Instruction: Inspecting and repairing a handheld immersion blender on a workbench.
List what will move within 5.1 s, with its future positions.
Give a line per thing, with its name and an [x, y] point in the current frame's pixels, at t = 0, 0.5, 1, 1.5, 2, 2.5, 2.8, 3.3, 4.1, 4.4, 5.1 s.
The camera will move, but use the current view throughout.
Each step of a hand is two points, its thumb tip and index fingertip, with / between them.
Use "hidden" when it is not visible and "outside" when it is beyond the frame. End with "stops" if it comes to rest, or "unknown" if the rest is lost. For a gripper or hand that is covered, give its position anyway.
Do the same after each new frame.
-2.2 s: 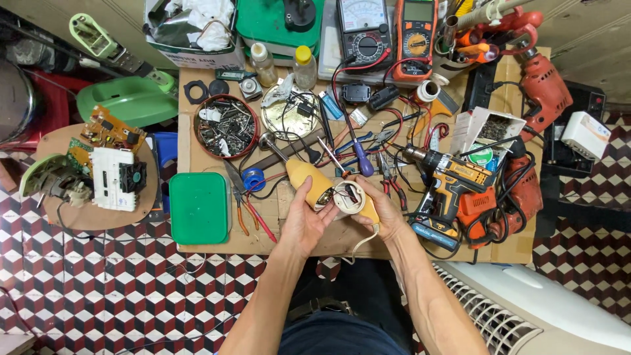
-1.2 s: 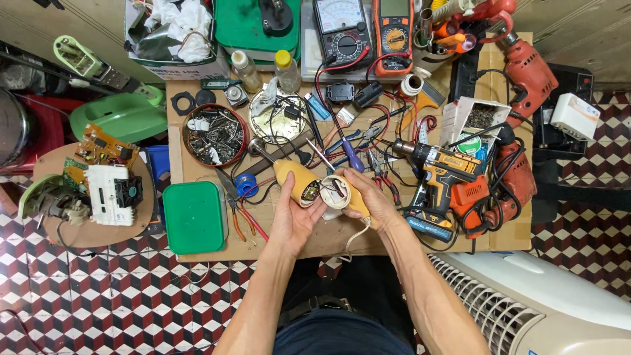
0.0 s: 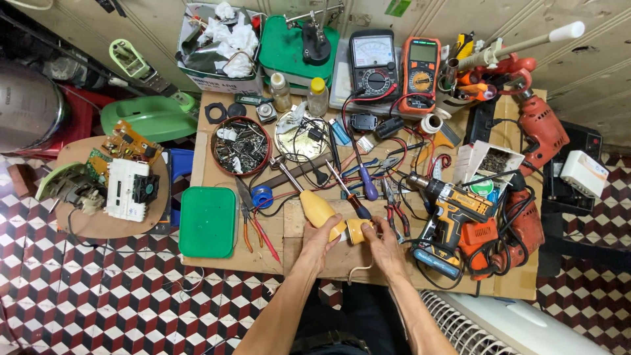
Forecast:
yellow blender motor body with metal shaft: [317, 209] [310, 218] [293, 221] [270, 241] [283, 239] [334, 230] [333, 222] [346, 216] [332, 215] [339, 218] [346, 217]
yellow blender handle with cord: [359, 231] [334, 259] [299, 267] [260, 293] [254, 284] [307, 238] stops
metal blender blade guard: [277, 162] [270, 154] [278, 154] [284, 174] [334, 175] [411, 210] [403, 218] [401, 218] [410, 241] [415, 249] [415, 234]
small white plastic cover: hidden [344, 225] [344, 225] [329, 226] [352, 218] hidden hidden hidden hidden hidden hidden
left hand: [338, 217]/[324, 214] [326, 228]/[316, 220] [304, 232]/[301, 230] [276, 261]/[272, 249] [281, 265]/[277, 232] [320, 252]/[333, 218] [324, 240]/[330, 211] [335, 234]/[343, 206] [369, 244]/[380, 224] [371, 235]/[374, 227] [382, 223]/[388, 218]
right hand: [365, 226]/[373, 218] [347, 256]/[341, 246] [319, 262]/[317, 252] [327, 241]/[329, 218] [353, 228]/[365, 211] [413, 206]/[406, 200] [390, 223]/[401, 203] [385, 225]/[399, 204] [404, 237]/[406, 237] [398, 250]/[411, 236] [415, 239]/[411, 231]

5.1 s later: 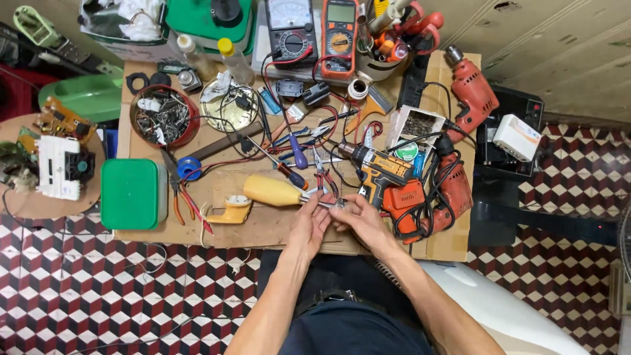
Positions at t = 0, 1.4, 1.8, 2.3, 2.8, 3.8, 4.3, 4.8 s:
metal blender blade guard: [340, 205] [334, 218] [339, 224] [342, 216] [339, 212] stops
left hand: [312, 196]/[323, 192] [283, 177]/[301, 194] [283, 177]/[301, 194] [282, 174]/[302, 190] [279, 172]/[299, 192] stops
right hand: [337, 209]/[339, 202] [327, 232]/[333, 204] [336, 217]/[342, 219] [350, 206]/[354, 186] [355, 200]/[358, 183] [361, 191]/[357, 183] [357, 191]/[351, 192] [361, 195]/[354, 193]

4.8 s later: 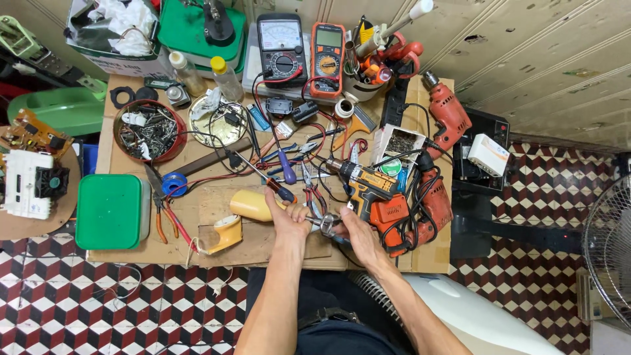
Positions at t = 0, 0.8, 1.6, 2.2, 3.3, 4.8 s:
yellow blender motor body with metal shaft: [253, 205] [251, 204] [252, 204] [253, 204] [247, 204] [233, 197]
metal blender blade guard: [328, 225] [328, 224] [351, 216] [343, 238] [289, 242] [302, 234]
left hand: [263, 187]/[284, 205] [261, 186]/[282, 203] [261, 187]/[282, 205] [262, 187]/[281, 202] [264, 211]/[280, 228] [278, 222]/[281, 211]
right hand: [348, 209]/[340, 208] [346, 208]/[334, 216] [347, 223]/[345, 209] [347, 214]/[338, 221] [291, 223]/[293, 214] [291, 220]/[294, 215]

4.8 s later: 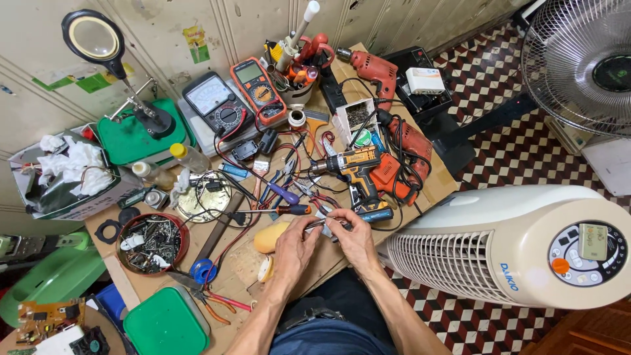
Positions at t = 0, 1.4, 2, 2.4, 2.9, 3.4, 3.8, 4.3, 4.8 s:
left hand: [320, 229]/[316, 220] [320, 226]/[317, 217] [322, 225]/[316, 216] [322, 222]/[318, 216] [333, 224]/[322, 210] [329, 220]/[321, 210] stops

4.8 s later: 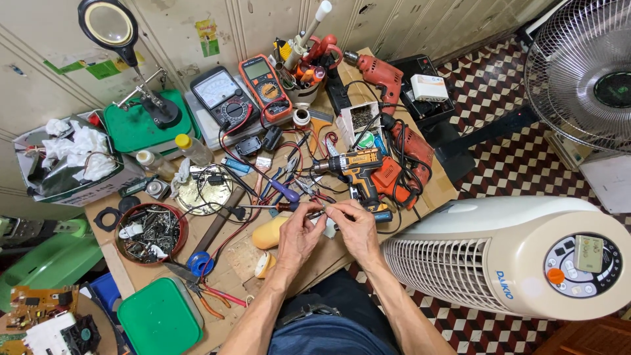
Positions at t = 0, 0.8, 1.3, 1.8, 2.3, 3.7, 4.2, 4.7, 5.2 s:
metal blender blade guard: hidden hidden hidden hidden hidden [360, 228] [344, 222] [349, 228] [333, 222]
left hand: [325, 219]/[320, 208] [322, 217]/[315, 206] [320, 216]/[313, 207] [318, 217]/[315, 208] [313, 220]/[310, 210] [312, 218]/[308, 207] [305, 214]/[302, 206] [303, 216]/[300, 208] [309, 217]/[305, 208]
right hand: [329, 211]/[329, 207] [326, 210]/[325, 206] [325, 210]/[323, 207] [324, 211]/[322, 207] [333, 209]/[329, 214] [369, 205]/[345, 214] [335, 225]/[343, 209] [338, 224]/[349, 215] [325, 225]/[341, 206]

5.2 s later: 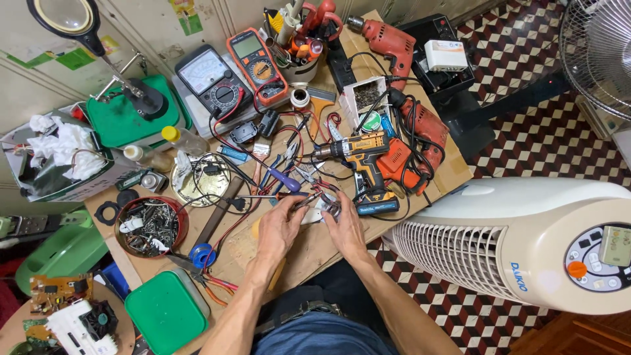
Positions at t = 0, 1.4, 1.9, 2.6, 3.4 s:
yellow blender motor body with metal shaft: [262, 227] [290, 221] stops
left hand: [306, 209]/[302, 198] [303, 233]/[300, 206] [301, 233]/[300, 205] [301, 229]/[300, 203] [292, 237]/[283, 210]
right hand: [324, 213]/[341, 192] [327, 204]/[323, 207] [330, 204]/[327, 207] [327, 202]/[322, 204] [334, 200]/[327, 203]

